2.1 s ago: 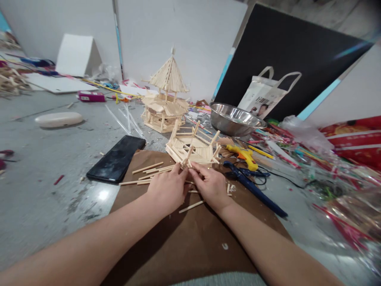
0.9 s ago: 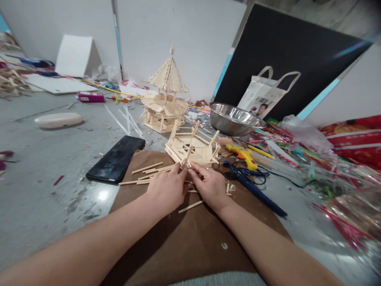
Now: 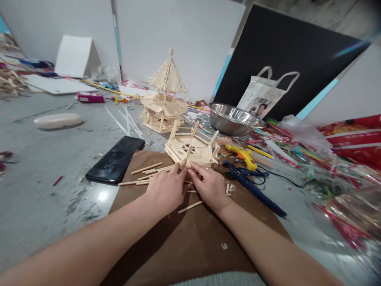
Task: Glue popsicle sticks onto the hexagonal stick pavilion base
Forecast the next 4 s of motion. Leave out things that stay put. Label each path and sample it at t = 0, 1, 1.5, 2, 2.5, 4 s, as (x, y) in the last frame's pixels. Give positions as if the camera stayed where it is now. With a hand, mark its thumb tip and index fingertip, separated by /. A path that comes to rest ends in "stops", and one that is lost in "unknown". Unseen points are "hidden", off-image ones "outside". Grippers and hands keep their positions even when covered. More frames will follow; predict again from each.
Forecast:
left hand: (188, 184)/(187, 172) (190, 184)/(188, 173) (192, 184)/(186, 177) (190, 182)/(179, 176) (185, 179)/(178, 178) (210, 190)/(205, 193)
right hand: (191, 171)/(189, 162) (192, 172)/(190, 162) (227, 157)/(223, 150) (220, 166)/(211, 157) (218, 175)/(214, 176) (246, 160)/(241, 162)

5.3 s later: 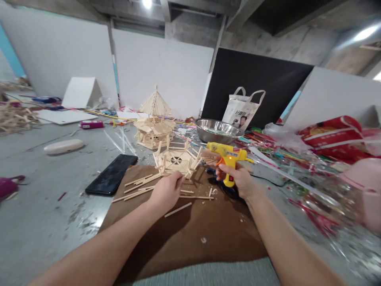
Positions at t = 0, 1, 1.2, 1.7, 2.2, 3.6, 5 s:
yellow hot glue gun: (227, 155) (215, 169) stops
short wooden stick piece: (183, 177) (179, 170) stops
left hand: (182, 178)/(182, 184) (177, 173)/(177, 180) (177, 174)/(177, 181) (177, 174)/(176, 179) (177, 174)/(176, 180) (177, 173)/(177, 182) (177, 174)/(176, 178)
right hand: (220, 165)/(218, 162) (207, 174)/(209, 182) (204, 176)/(208, 182) (203, 176)/(208, 183) (203, 177)/(209, 185) (205, 176)/(211, 184) (205, 176)/(212, 182)

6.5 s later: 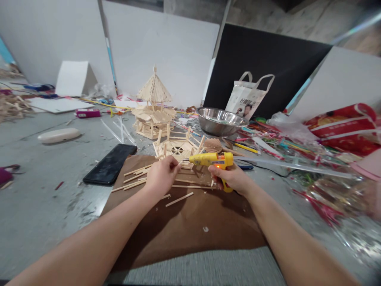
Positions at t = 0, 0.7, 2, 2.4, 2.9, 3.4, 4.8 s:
yellow hot glue gun: (217, 160) (218, 160) (220, 158) (229, 152) (231, 141) (224, 148) (223, 150)
short wooden stick piece: (180, 162) (180, 162) (180, 161) (181, 161) (187, 168) (187, 171) (191, 170)
left hand: (180, 165)/(177, 167) (179, 164)/(177, 167) (178, 163)/(178, 172) (180, 161)/(179, 171) (186, 170)/(182, 177) (186, 173)/(181, 179) (191, 171)/(194, 176)
right hand: (208, 168)/(215, 176) (208, 167)/(215, 175) (210, 165)/(216, 172) (221, 155)/(222, 165) (228, 135)/(224, 145) (224, 142)/(232, 147) (193, 173)/(188, 172)

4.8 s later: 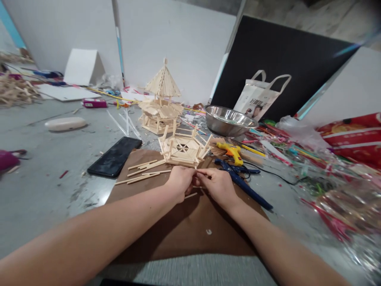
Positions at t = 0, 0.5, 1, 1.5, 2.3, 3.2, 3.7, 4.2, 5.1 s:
short wooden stick piece: (196, 170) (198, 167) (197, 163) stops
left hand: (196, 171)/(199, 176) (201, 175)/(203, 186) (202, 189)/(196, 175) (203, 185)/(194, 173) (204, 180)/(195, 168) stops
right hand: (198, 173)/(193, 172) (203, 168)/(200, 170) (200, 167)/(199, 168) (200, 165)/(199, 167) (200, 167)/(198, 166) (200, 166)/(198, 166) (200, 166)/(198, 164) (199, 166)/(197, 160) (198, 167)/(196, 161)

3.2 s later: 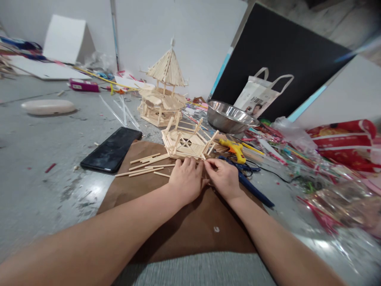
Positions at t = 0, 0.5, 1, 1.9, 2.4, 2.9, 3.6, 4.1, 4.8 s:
yellow hot glue gun: (235, 149) (235, 149) (235, 149) (235, 149) (236, 148) (241, 141) (251, 173) (219, 182) (216, 183)
right hand: (207, 163)/(204, 163) (207, 162)/(204, 161) (206, 163)/(203, 157) (205, 163)/(202, 158) (244, 147)/(244, 149) (241, 152)/(241, 153) (237, 184)/(234, 181) (223, 191)/(223, 182) (222, 193)/(221, 186)

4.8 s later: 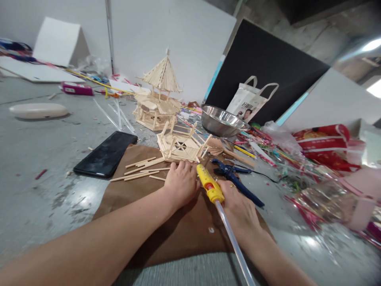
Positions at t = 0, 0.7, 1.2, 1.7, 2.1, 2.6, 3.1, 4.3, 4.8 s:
yellow hot glue gun: (210, 185) (226, 182) (226, 162) (226, 150) (229, 152) stops
right hand: (216, 195)/(214, 188) (224, 192)/(226, 184) unknown

